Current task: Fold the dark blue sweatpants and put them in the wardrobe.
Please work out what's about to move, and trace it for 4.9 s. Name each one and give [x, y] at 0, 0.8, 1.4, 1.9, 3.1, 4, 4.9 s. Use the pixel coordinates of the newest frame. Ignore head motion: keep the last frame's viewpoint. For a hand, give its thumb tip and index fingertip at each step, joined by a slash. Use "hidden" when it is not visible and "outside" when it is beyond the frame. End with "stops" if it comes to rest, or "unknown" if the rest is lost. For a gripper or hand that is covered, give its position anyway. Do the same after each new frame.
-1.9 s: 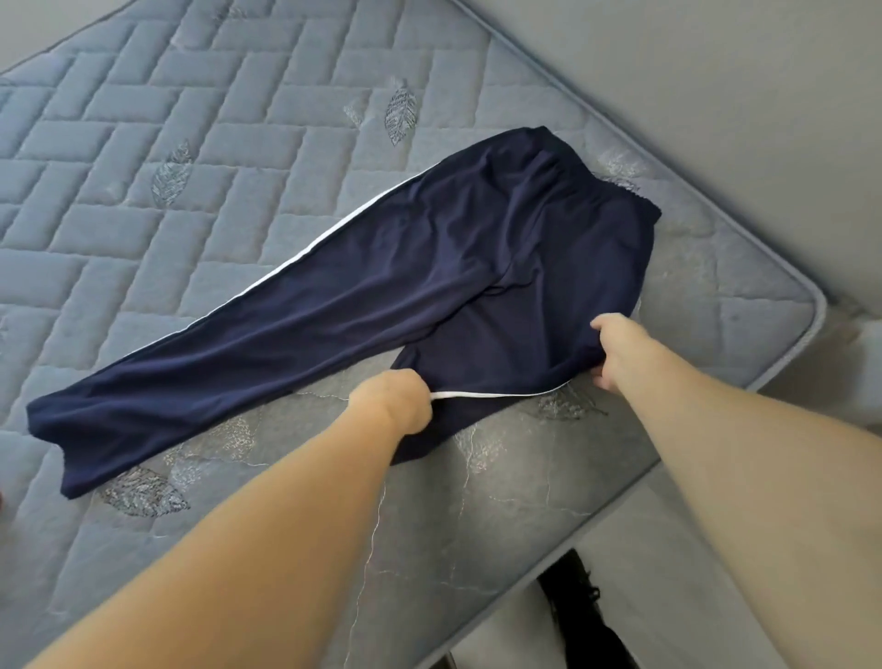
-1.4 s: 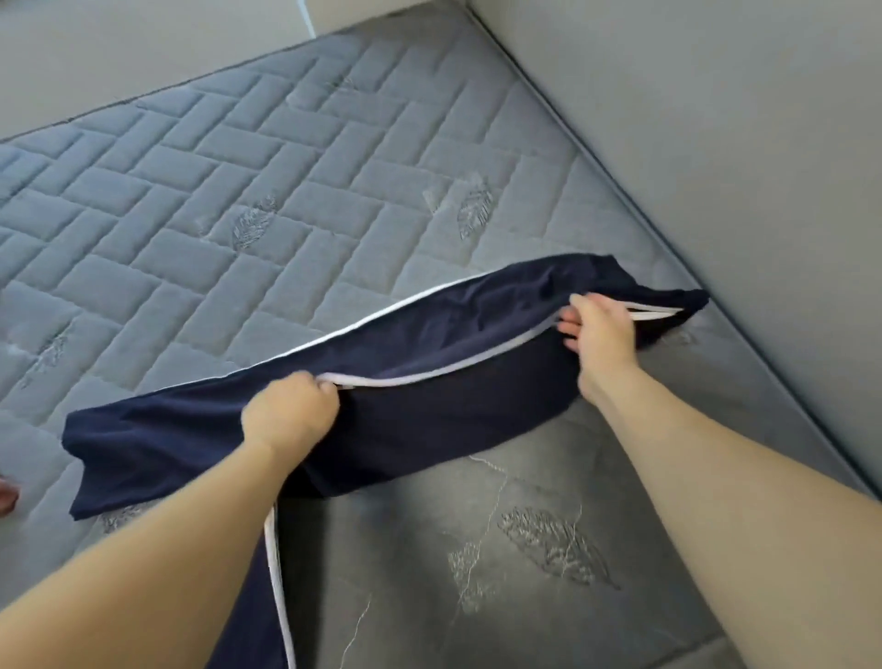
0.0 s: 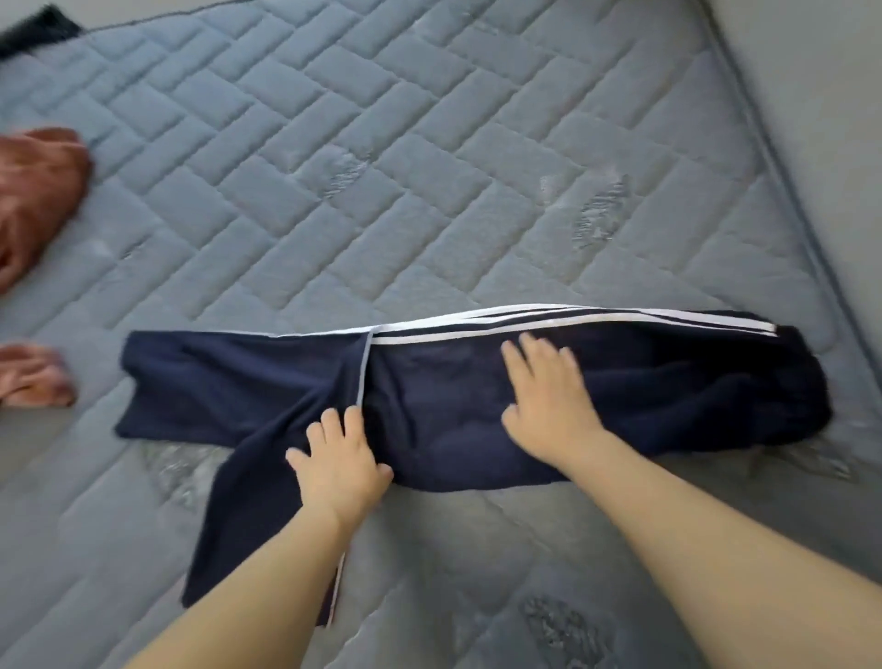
dark blue sweatpants with white stripes: [462, 407] [403, 379] [332, 410] [307, 420] [522, 393] [616, 396] [600, 400]
left hand: [381, 466]/[351, 415] [111, 340]/[125, 340] [138, 340]/[137, 325] [128, 370]/[117, 366] [561, 264]/[546, 263] [455, 337]/[447, 318] [405, 398]/[464, 378]
right hand: [514, 404]/[514, 337] [306, 326]/[320, 311] [168, 456]/[193, 405] [160, 455]/[177, 412] [592, 396]/[583, 380] [497, 463]/[520, 488] [475, 490]/[522, 472]

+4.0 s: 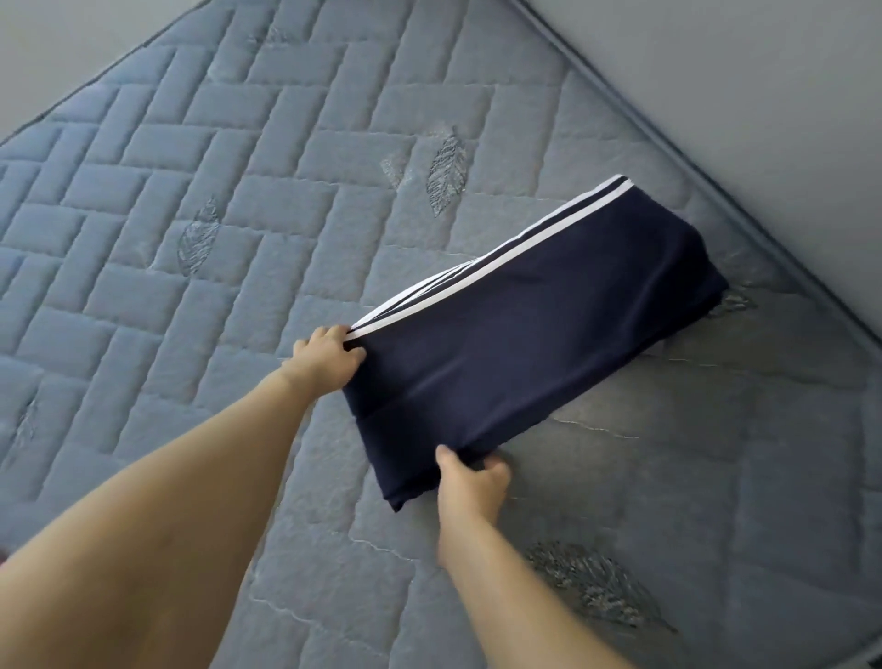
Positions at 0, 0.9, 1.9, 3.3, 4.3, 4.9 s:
dark blue sweatpants with white stripes: [524, 331] [503, 343] [461, 446] [541, 376] [548, 407] [750, 469]
left hand: [358, 348]/[348, 333] [340, 427]/[382, 381] [395, 357]/[382, 364] [481, 484]/[496, 471] [471, 458]/[456, 439] [650, 429]/[639, 376]
right hand: [438, 446]/[476, 457] [425, 482]/[459, 444] [542, 416]/[545, 415] [574, 366]/[591, 375] [579, 389]/[591, 370] [798, 481]/[795, 389]

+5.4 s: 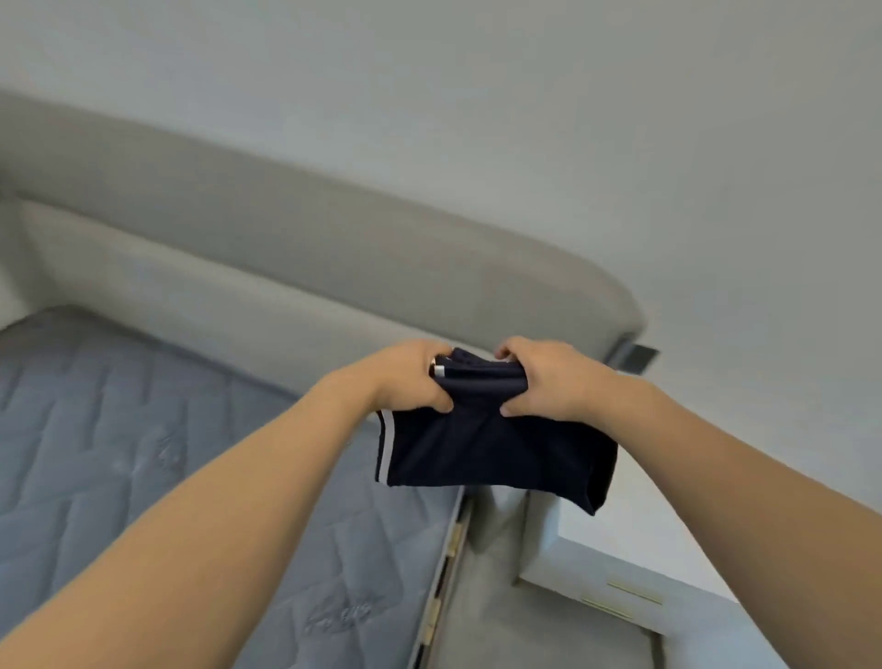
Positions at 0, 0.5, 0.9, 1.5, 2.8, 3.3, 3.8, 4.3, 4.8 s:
left hand: [445, 409]/[460, 383] outside unknown
right hand: [500, 412]/[498, 373] outside unknown

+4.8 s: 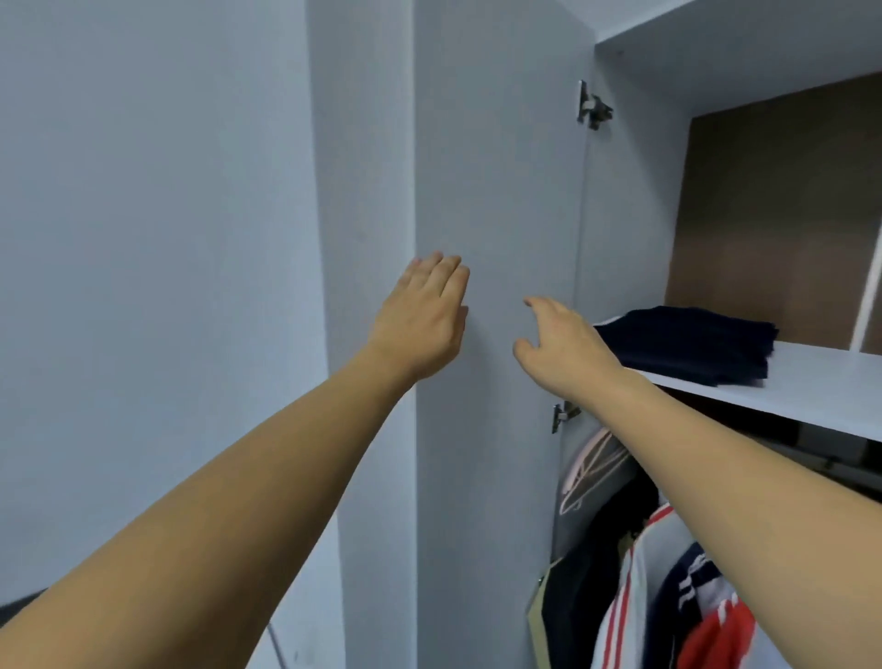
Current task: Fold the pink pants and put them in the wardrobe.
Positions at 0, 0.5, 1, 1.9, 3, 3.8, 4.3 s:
left hand: [456, 305]/[453, 268] [107, 454]/[82, 355] unknown
right hand: [521, 337]/[529, 296] [260, 454]/[273, 366] unknown

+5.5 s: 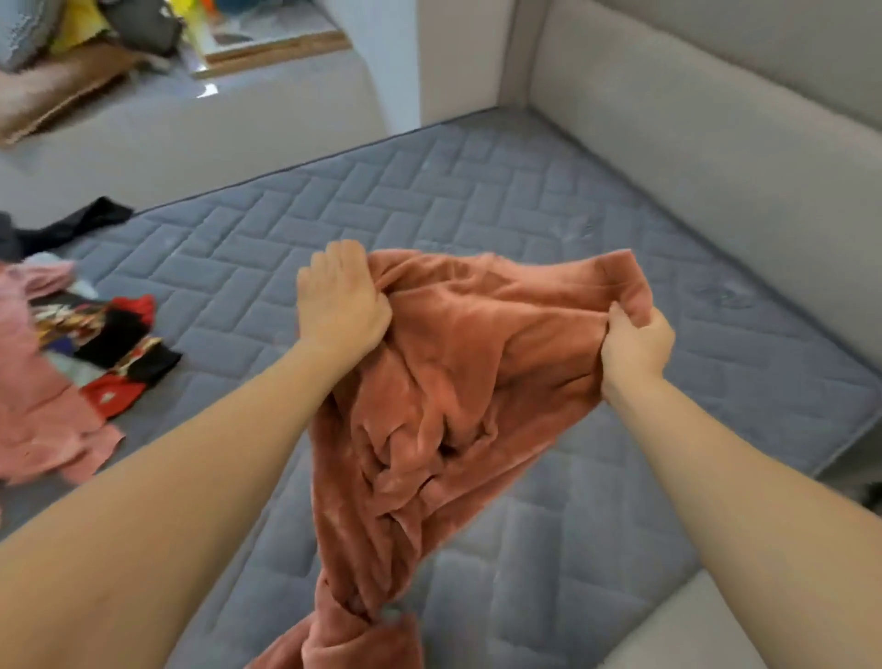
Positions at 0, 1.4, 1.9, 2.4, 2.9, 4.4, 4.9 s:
pink fleece pants: [420, 455] [464, 441] [439, 420] [413, 406] [424, 429] [469, 428] [455, 395]
left hand: [365, 298]/[353, 272] [308, 555]/[302, 550] [350, 563]/[343, 536] [138, 449]/[113, 429] [267, 562]/[277, 540] [448, 338]/[437, 339] [430, 294]/[430, 284]
right hand: [615, 302]/[611, 302] [387, 471]/[391, 471] [376, 418]/[365, 416] [350, 425]/[349, 435] [409, 527]/[407, 523] [538, 322]/[553, 319] [533, 290]/[549, 294]

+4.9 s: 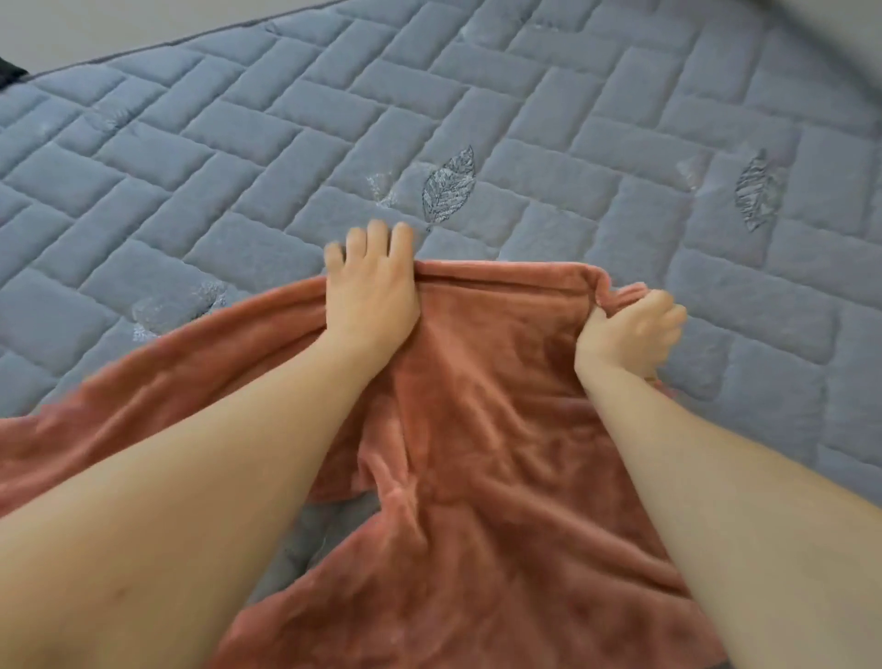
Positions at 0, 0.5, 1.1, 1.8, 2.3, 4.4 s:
pink fleece pants: [407, 483] [432, 464] [381, 463] [238, 412] [199, 479] outside
left hand: [385, 279]/[390, 257] [428, 335]/[417, 298] [305, 391]/[284, 343] outside outside outside
right hand: [612, 296]/[646, 308] [620, 298]/[641, 315] [368, 377]/[393, 329] [139, 466]/[166, 408] [132, 460]/[159, 414] [698, 502]/[678, 511]

